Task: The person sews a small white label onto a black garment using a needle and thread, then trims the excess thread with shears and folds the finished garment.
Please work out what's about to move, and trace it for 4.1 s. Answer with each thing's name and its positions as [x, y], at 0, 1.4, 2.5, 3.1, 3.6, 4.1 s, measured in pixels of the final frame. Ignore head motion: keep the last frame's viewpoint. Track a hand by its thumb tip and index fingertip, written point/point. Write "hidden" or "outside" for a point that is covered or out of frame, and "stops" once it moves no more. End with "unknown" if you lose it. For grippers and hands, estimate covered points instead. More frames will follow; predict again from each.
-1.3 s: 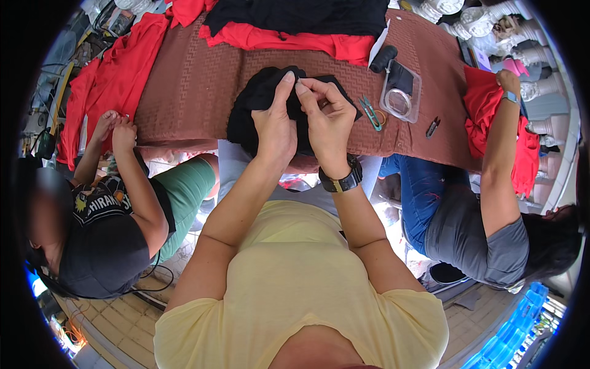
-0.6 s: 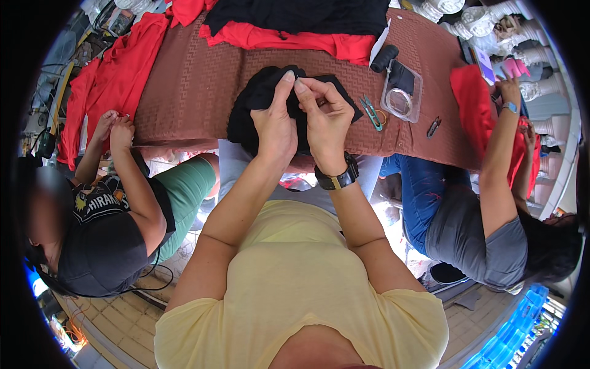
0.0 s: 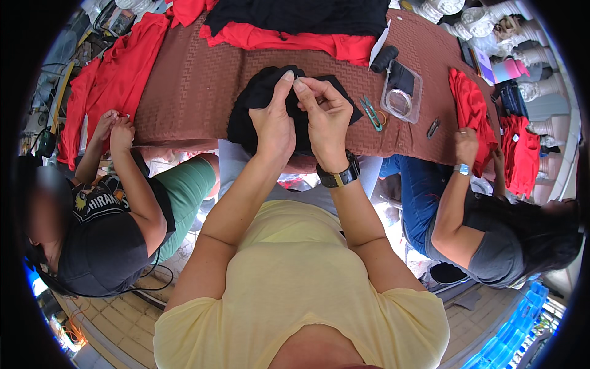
sewing needle with thread: [296, 77] [302, 78] [312, 74] [316, 77] [308, 75] [325, 73]
left hand: [288, 77]/[289, 71] [295, 84]/[294, 74] [301, 93]/[301, 82] [296, 92]/[300, 87] [304, 83]/[304, 83] [319, 90]/[316, 87]
right hand: [296, 86]/[297, 81] [311, 88]/[314, 83] [317, 83]/[319, 83] [326, 78]/[320, 78] [342, 81]/[329, 76] [330, 72]/[330, 70]

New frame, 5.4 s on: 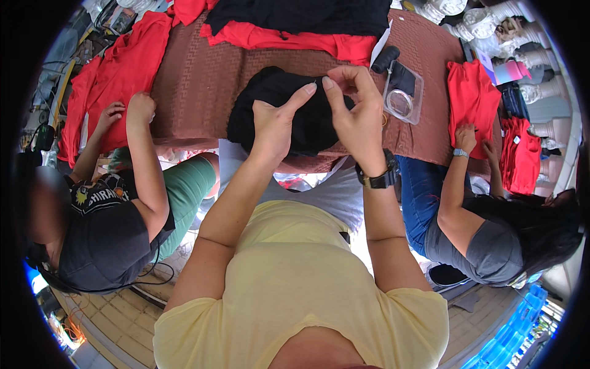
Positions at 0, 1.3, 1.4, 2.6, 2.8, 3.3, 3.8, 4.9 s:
sewing needle with thread: [321, 79] [389, 42] [395, 28] [290, 71] [295, 75] [294, 73] [294, 76] [293, 81]
left hand: [311, 88]/[310, 86] [312, 98]/[306, 97] [312, 99]/[307, 98] [277, 79]/[289, 77] [278, 80]/[288, 77] [283, 79]/[292, 82] [285, 81]/[292, 87] [282, 83]/[290, 98]
right hand: [328, 82]/[333, 78] [396, 40]/[387, 43] [403, 36]/[394, 38] [309, 79]/[304, 71] [310, 82]/[305, 73] [311, 82]/[307, 74] [312, 84]/[307, 75] [310, 90]/[307, 82]

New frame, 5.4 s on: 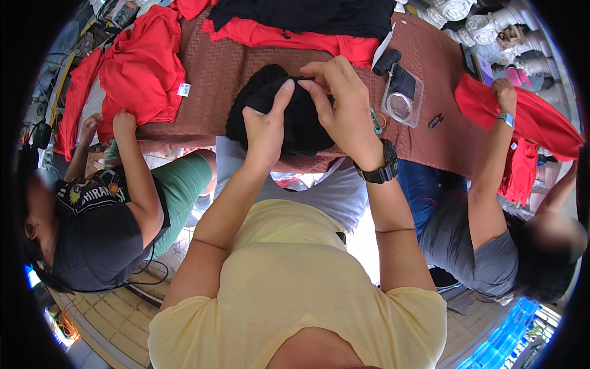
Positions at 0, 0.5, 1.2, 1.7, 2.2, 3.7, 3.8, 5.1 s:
black garment with white label: [288, 109] [286, 106] [291, 103] [295, 97] [281, 106] [296, 100] [298, 101] [291, 109]
sewing needle with thread: [297, 77] [291, 74] [296, 73] [299, 72] hidden hidden hidden [303, 88]
left hand: [289, 83]/[296, 84] [299, 83]/[302, 79] [267, 76]/[286, 70] [290, 80]/[269, 56] [238, 53]/[255, 57] [289, 86]/[292, 85] [293, 90]/[294, 90] [290, 85]/[294, 82]
right hand: [308, 85]/[309, 75] [298, 74]/[308, 67] [297, 122]/[305, 96] [297, 51]/[295, 47] [285, 94]/[295, 83] [288, 137]/[289, 133] [285, 150]/[286, 144] [307, 99]/[308, 92]

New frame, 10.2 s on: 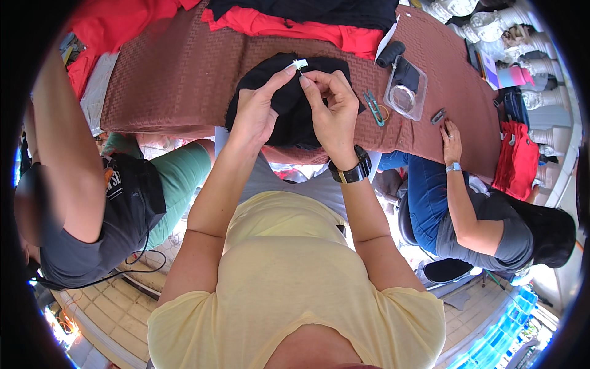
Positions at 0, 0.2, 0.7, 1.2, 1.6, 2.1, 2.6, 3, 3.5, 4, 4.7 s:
sewing needle with thread: [300, 71] [299, 70] [306, 68] [306, 68] [297, 70] [297, 70] [311, 53] [304, 72] [302, 68] stops
right hand: [304, 83]/[305, 78] [304, 81]/[305, 75] [309, 79]/[311, 73] [310, 79]/[311, 73] [299, 79]/[302, 75] [298, 78]/[302, 71] [316, 54]/[317, 50] [309, 79]/[309, 74] [306, 77]/[307, 74] [306, 74]/[308, 71] [303, 76]/[309, 69]

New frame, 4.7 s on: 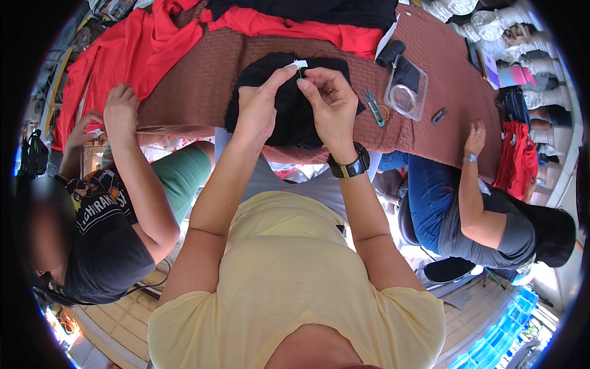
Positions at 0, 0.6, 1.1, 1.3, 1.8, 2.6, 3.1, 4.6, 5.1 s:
black garment with white label: [291, 100] [285, 103] [283, 107] [282, 107] [281, 107] [288, 103] [289, 102] [292, 101] [296, 96]
sewing needle with thread: [300, 73] [322, 59] [297, 75] [294, 74] [292, 74] [301, 69] [299, 71] [281, 103] [291, 100]
left hand: [292, 70]/[294, 65] [286, 74]/[283, 68] [284, 73]/[285, 65] [284, 73]/[284, 65] [284, 75]/[284, 65] [293, 73]/[291, 65] [292, 69]/[291, 65] [248, 93]/[268, 90] [278, 101]/[275, 91]
right hand: [303, 80]/[308, 73] [329, 61]/[329, 58] [306, 84]/[305, 76] [304, 84]/[303, 76] [304, 86]/[301, 76] [313, 80]/[310, 75] [300, 80]/[304, 66] [286, 148]/[270, 143] [291, 107]/[299, 106]

